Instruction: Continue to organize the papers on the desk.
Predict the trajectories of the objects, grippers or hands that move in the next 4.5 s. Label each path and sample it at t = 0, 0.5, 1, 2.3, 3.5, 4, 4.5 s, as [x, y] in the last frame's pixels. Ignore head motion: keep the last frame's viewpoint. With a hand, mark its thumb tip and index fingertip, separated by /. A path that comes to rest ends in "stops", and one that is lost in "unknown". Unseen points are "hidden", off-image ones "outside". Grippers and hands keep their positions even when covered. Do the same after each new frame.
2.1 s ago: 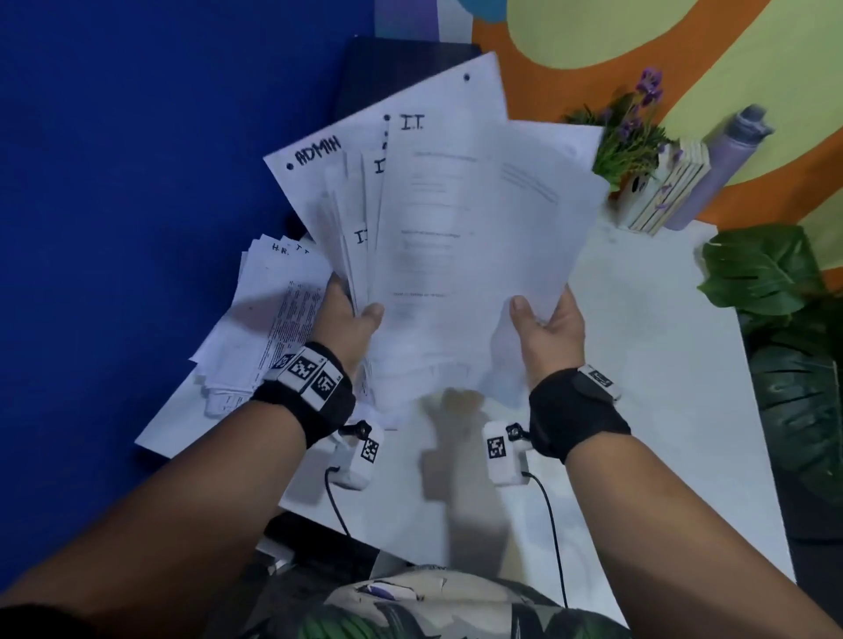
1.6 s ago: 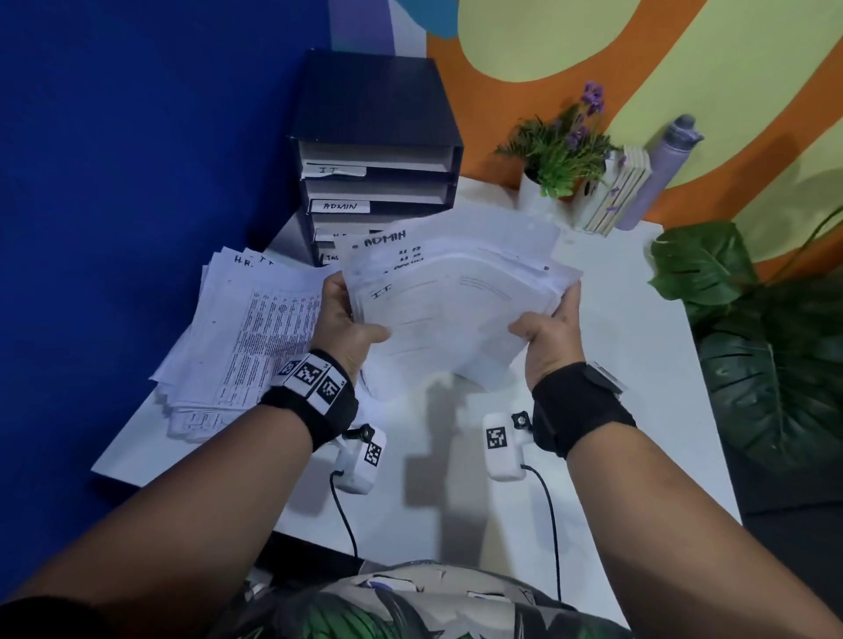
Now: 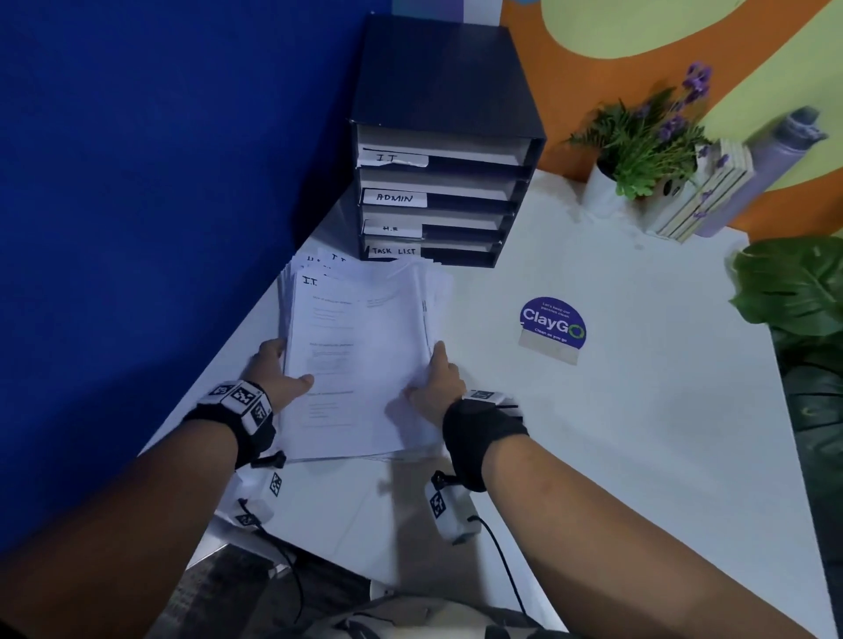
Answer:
large stack of mixed papers: [356, 362] [527, 445] [701, 548] stops
IT sheets with light text: [358, 362] [524, 442] [654, 522] stops
left hand: [313, 380]/[283, 345] [460, 446]/[426, 393] [590, 435]/[595, 415] [671, 425]/[680, 428] [794, 399]/[784, 443] [795, 397]/[783, 451] [556, 340]/[570, 322]
right hand: [403, 389]/[434, 349] [576, 476]/[594, 426] [595, 428]/[623, 380] [585, 344]/[583, 326] unknown

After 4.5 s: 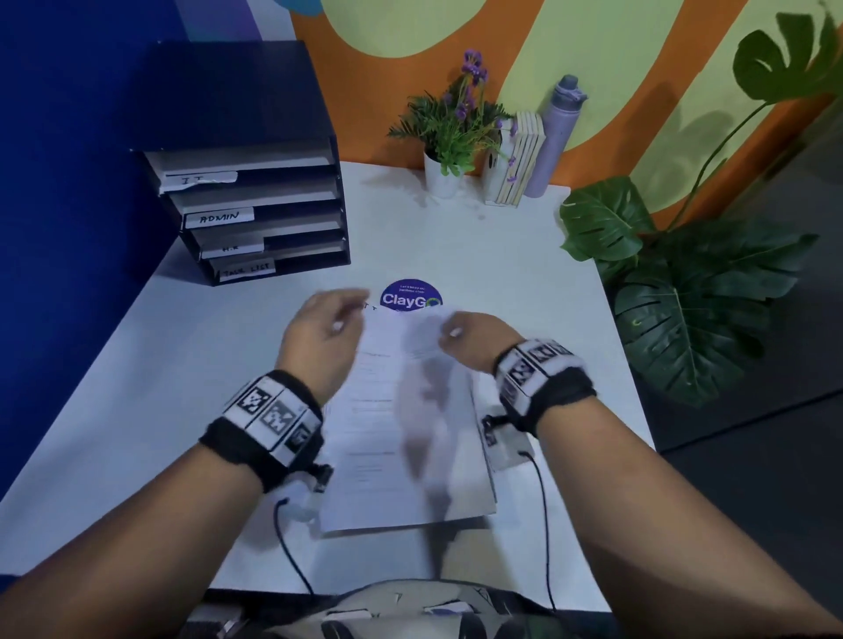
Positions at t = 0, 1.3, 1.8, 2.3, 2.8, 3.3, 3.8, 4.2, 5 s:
large stack of mixed papers: [402, 415] [402, 415] [402, 415] [402, 415] [400, 420] [397, 420] [329, 410] [225, 376] [225, 376]
IT sheets with light text: [406, 419] [420, 421] [435, 406] [437, 349] [564, 323] [556, 318] stops
IT sheets with printed tables: hidden hidden hidden [402, 435] [402, 435] [402, 435] [351, 421] [369, 408] [395, 391]
left hand: [357, 311]/[368, 293] [350, 409]/[334, 400] [362, 388]/[350, 380] [372, 361]/[361, 328] [341, 416]/[333, 360] [317, 418]/[303, 368] [270, 414]/[258, 380] [265, 421]/[248, 392] [304, 405]/[297, 389]
right hand: [442, 334]/[444, 335] [495, 406]/[513, 416] [505, 408]/[507, 392] [503, 382]/[514, 338] [592, 357]/[607, 318] [480, 356]/[497, 344] [396, 417]/[411, 379] [432, 414]/[443, 412] [480, 406]/[480, 398]

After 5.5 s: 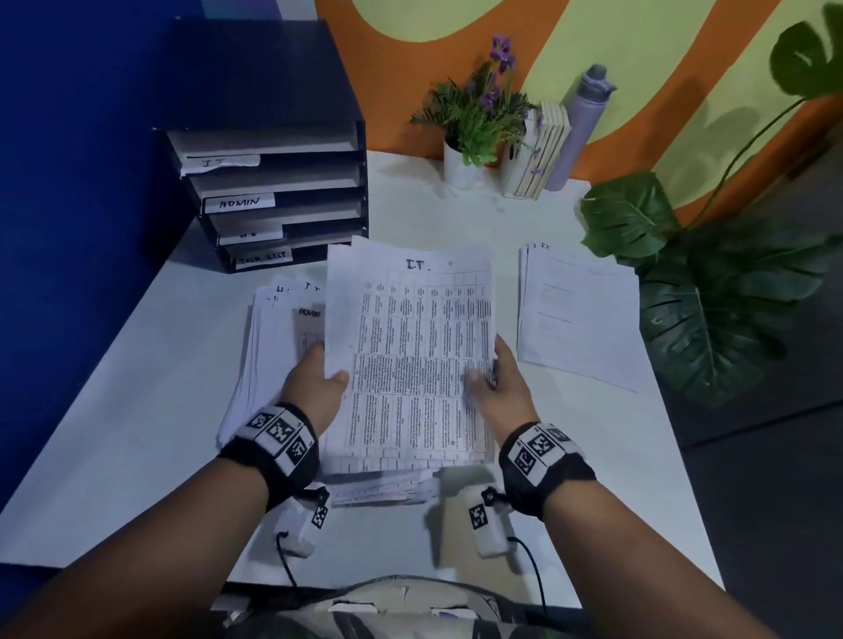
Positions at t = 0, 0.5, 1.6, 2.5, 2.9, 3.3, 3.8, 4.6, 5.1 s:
IT sheets with printed tables: [408, 358] [566, 305] [583, 315] stops
ADMIN sheets with printed tables: [310, 336] [310, 336] [398, 394] [426, 400] [486, 424] [574, 479] [561, 438] stops
H.R. sheets with printed tables: hidden hidden [309, 402] [326, 387] [363, 380] [395, 363] [434, 377] [421, 360] [473, 293]
TASK LIST sheet: hidden hidden hidden hidden hidden hidden [321, 323] [330, 319] [335, 353]
left hand: [343, 363]/[339, 343] [350, 377]/[328, 330] [312, 400]/[303, 381] [307, 408]/[284, 399] [311, 387]/[291, 378] [332, 372]/[311, 365] [329, 363]/[327, 382] [345, 345]/[337, 350] [278, 342]/[272, 351]
right hand: [474, 370]/[489, 336] [622, 348]/[624, 328] [450, 393]/[451, 391] [487, 411]/[485, 409] [540, 421]/[548, 416] [625, 472]/[659, 447] [501, 384]/[518, 395] [487, 351]/[498, 357] [534, 325]/[517, 310]

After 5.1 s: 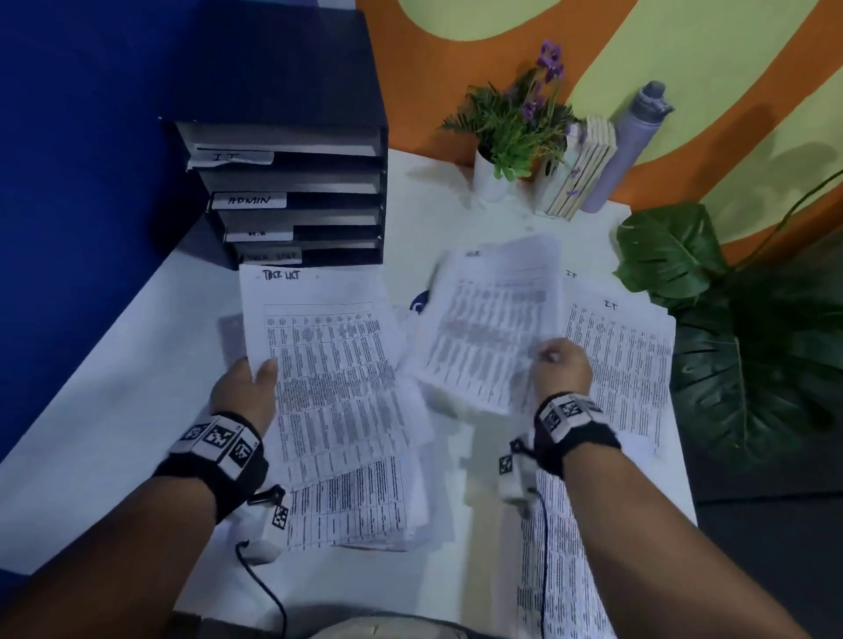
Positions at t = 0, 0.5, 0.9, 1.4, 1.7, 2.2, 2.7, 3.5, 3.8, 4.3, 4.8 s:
large stack of mixed papers: [349, 501] [349, 501] [375, 430] [245, 483] [42, 507] stops
ADMIN sheets with printed tables: [566, 540] [566, 540] [566, 540] [566, 540] [578, 550] [622, 551] [626, 516] stops
H.R. sheets with printed tables: [487, 323] [488, 303] [475, 315] stops
TASK LIST sheet: [329, 375] [278, 393] [276, 423] [212, 461] [214, 439] [354, 508] [391, 572] [397, 563] [395, 570] stops
bunch of TASK LIST sheets: [186, 533] [186, 533] [186, 533] [186, 533] [186, 533] [186, 533] [186, 533] [186, 533] [170, 638] outside outside
left hand: [270, 358]/[264, 364] [218, 385]/[215, 400] [234, 380]/[227, 388] [180, 390]/[165, 380] [205, 356]/[214, 349] [321, 381]/[323, 363] [362, 418]/[365, 397] [279, 446]/[254, 402] [294, 472]/[293, 421] [251, 432]/[245, 405] [252, 426]/[241, 409]
right hand: [550, 367]/[534, 349] [524, 350]/[517, 315] [386, 422]/[414, 377] [373, 423]/[387, 392] [524, 488]/[536, 452] [558, 495]/[565, 462] [488, 419]/[512, 395] [441, 423]/[468, 394] [372, 438]/[397, 420] [415, 439]/[417, 434] [424, 435]/[439, 432]

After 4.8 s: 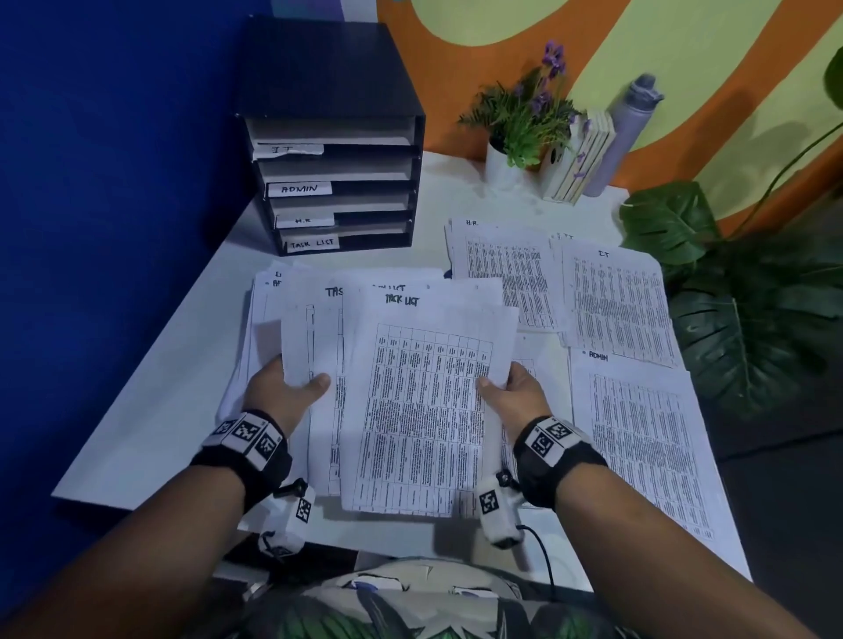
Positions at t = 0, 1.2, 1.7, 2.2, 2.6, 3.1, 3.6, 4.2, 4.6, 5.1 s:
bunch of TASK LIST sheets: [415, 402] [459, 387] [517, 419] [536, 390] stops
H.R. sheets with printed tables: hidden [308, 330] [308, 330] [362, 392] [401, 391] [414, 399] [423, 375] [429, 372] [411, 330] [490, 264]
left hand: [325, 374]/[313, 361] [329, 335]/[329, 345] [349, 360]/[334, 328] [350, 404]/[326, 373] [328, 387]/[301, 355] [333, 392]/[323, 376] [342, 381]/[332, 375] [375, 346]/[368, 349] [359, 348]/[353, 323] [357, 390]/[308, 346]
right hand: [472, 377]/[482, 378] [493, 380]/[498, 376] [562, 402]/[567, 396] [439, 378]/[446, 372] [450, 395]/[455, 390] [473, 390]/[482, 387] [476, 386]/[479, 391] [483, 370]/[483, 358] [471, 343]/[479, 327] [547, 315]/[537, 297]

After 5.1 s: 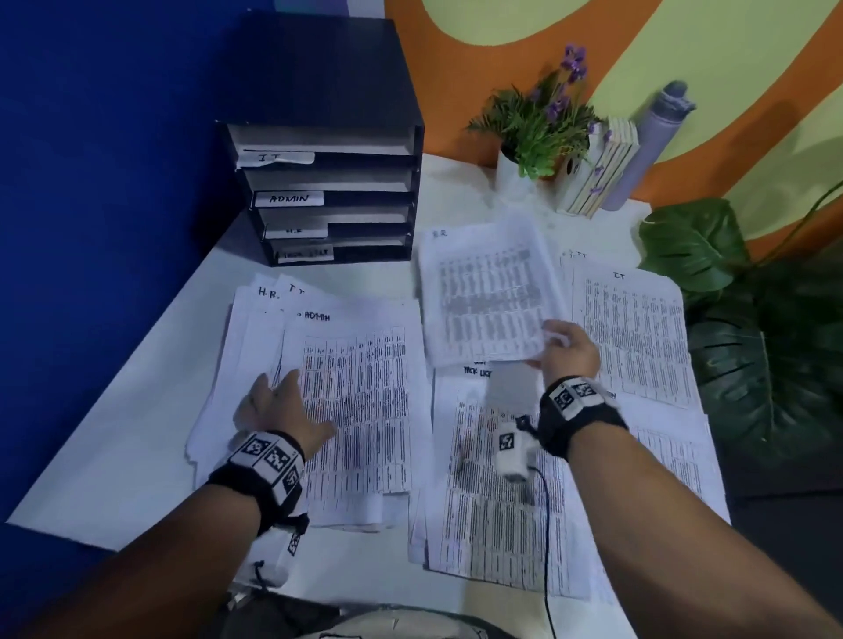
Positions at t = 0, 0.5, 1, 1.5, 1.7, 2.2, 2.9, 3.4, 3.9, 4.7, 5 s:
H.R. sheets with printed tables: [490, 290] [513, 295] [510, 301] stops
ADMIN sheets with printed tables: [353, 398] [353, 398] [373, 412] [388, 428] [386, 432] [536, 436] [655, 510] [647, 502] stops
mostly blank IT sheets: hidden hidden hidden [296, 376] [296, 376] [296, 376] [296, 376] [366, 439] [360, 431] [382, 424] [390, 416]
left hand: [338, 421]/[290, 369] [305, 425]/[265, 367] [285, 400]/[273, 369] [308, 425]/[305, 383] [300, 436]/[278, 384] [283, 433]/[289, 403] [280, 436]/[282, 401] [313, 460]/[303, 409] [278, 423]/[262, 391] [290, 412]/[280, 397] [311, 408]/[325, 387]
right hand: [551, 348]/[541, 328] [537, 333]/[538, 315] [445, 409]/[455, 417] [450, 436]/[457, 438] [455, 425]/[462, 417] [606, 451]/[615, 415] [612, 492]/[604, 452] [405, 413]/[423, 412] [419, 424]/[426, 420] [454, 422]/[456, 407] [452, 415]/[457, 395]

